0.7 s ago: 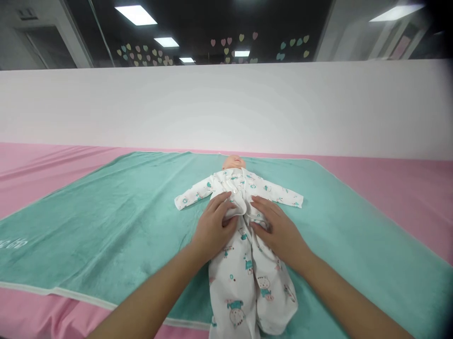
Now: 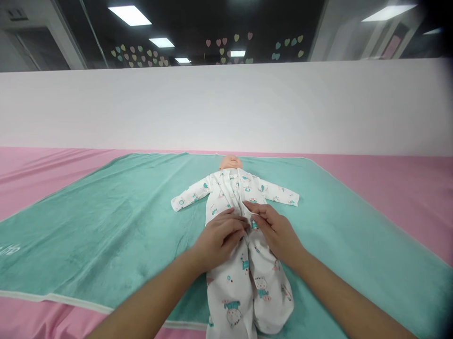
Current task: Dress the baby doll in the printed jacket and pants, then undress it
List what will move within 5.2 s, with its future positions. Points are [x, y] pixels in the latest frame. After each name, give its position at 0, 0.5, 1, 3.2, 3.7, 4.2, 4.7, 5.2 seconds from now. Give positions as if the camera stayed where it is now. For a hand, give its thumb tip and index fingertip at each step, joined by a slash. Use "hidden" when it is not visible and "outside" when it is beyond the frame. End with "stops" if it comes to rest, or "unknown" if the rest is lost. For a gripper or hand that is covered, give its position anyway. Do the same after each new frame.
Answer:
white printed baby pants: [246, 271] [246, 271] [235, 279] [244, 275] [242, 266] [240, 257] stops
left hand: [240, 231]/[248, 233] [240, 238]/[246, 235] [244, 250]/[249, 253] outside unknown
right hand: [256, 217]/[247, 214] [256, 238]/[255, 242] [276, 318]/[270, 317] unknown

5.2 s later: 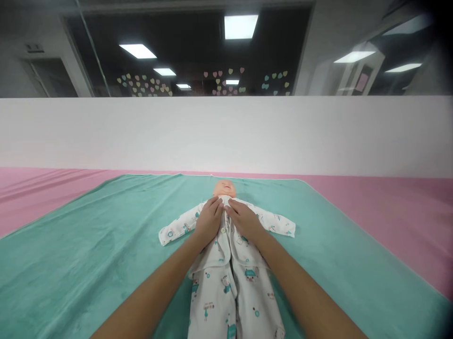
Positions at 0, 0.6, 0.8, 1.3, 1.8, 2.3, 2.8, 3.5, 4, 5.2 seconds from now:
left hand: [221, 205]/[224, 201] [219, 197]/[221, 202] [217, 192]/[219, 198] [224, 196]/[225, 198] [226, 197]/[228, 199] [226, 200]/[227, 200] [227, 200]/[226, 199] [229, 197]/[226, 194] [226, 200]/[228, 193] [226, 204]/[227, 192]
right hand: [228, 207]/[225, 209] [225, 201]/[229, 204] [225, 198]/[228, 201] [229, 189]/[229, 196] [229, 194]/[232, 198] [230, 195]/[233, 199] [230, 196]/[230, 199] stops

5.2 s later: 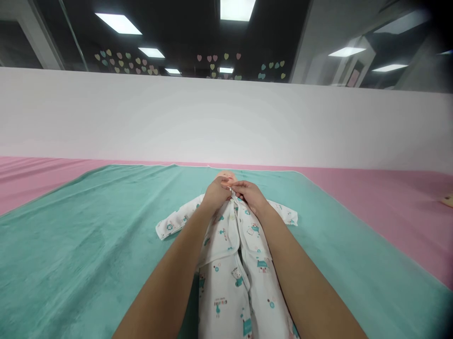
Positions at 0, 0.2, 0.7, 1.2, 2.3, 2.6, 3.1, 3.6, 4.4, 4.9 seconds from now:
left hand: [231, 194]/[231, 182] [231, 194]/[230, 183] [230, 191]/[227, 183] [229, 190]/[232, 186] [230, 191]/[233, 191] [229, 189]/[231, 191] [229, 191]/[230, 186] [229, 190]/[230, 187] [228, 192]/[229, 196] [226, 191]/[226, 194]
right hand: [232, 188]/[234, 187] [232, 186]/[234, 187] [231, 180]/[234, 194] [233, 191]/[235, 199] [235, 195]/[236, 194] [234, 195]/[236, 195] [234, 195]/[237, 195] [234, 194]/[233, 195] stops

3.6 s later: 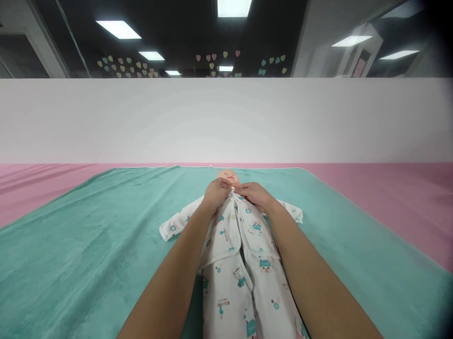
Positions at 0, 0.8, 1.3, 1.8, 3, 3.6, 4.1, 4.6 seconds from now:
left hand: [231, 190]/[233, 186] [230, 192]/[232, 196] [228, 190]/[228, 193] unknown
right hand: [236, 193]/[236, 194] [235, 192]/[233, 191] [235, 192]/[234, 192] [236, 190]/[233, 188] [239, 190]/[233, 188] [236, 191]/[238, 197] [238, 215]/[242, 202] [243, 226]/[234, 218]

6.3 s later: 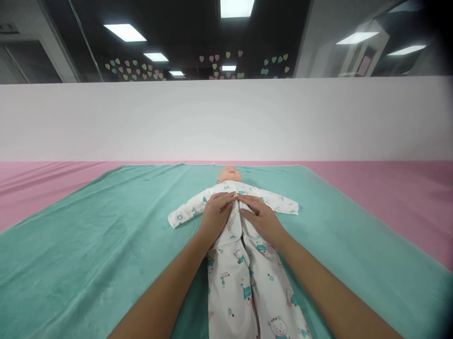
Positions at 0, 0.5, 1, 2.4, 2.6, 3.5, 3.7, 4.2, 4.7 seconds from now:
left hand: [230, 203]/[239, 198] [235, 196]/[241, 195] [238, 195]/[239, 197] [234, 195]/[237, 199] [235, 195]/[237, 199] [234, 195]/[235, 197] [234, 193]/[236, 195] stops

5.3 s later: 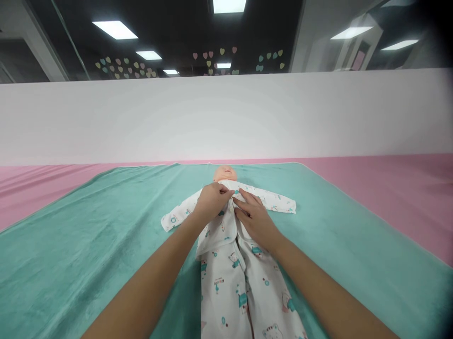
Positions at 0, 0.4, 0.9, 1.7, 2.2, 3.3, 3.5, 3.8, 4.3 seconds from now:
left hand: [233, 191]/[230, 199] [230, 195]/[232, 199] [227, 195]/[230, 189] [230, 193]/[226, 190] [227, 194]/[230, 193] [224, 195]/[228, 196] [224, 195]/[228, 196] [230, 204]/[233, 205] [230, 211]/[232, 214]
right hand: [239, 209]/[230, 199] [239, 209]/[230, 199] [239, 210]/[230, 199] [239, 209]/[234, 193] [239, 209]/[233, 194] [239, 206]/[237, 192] [240, 205]/[239, 192] [241, 208]/[241, 214] [238, 225]/[248, 230]

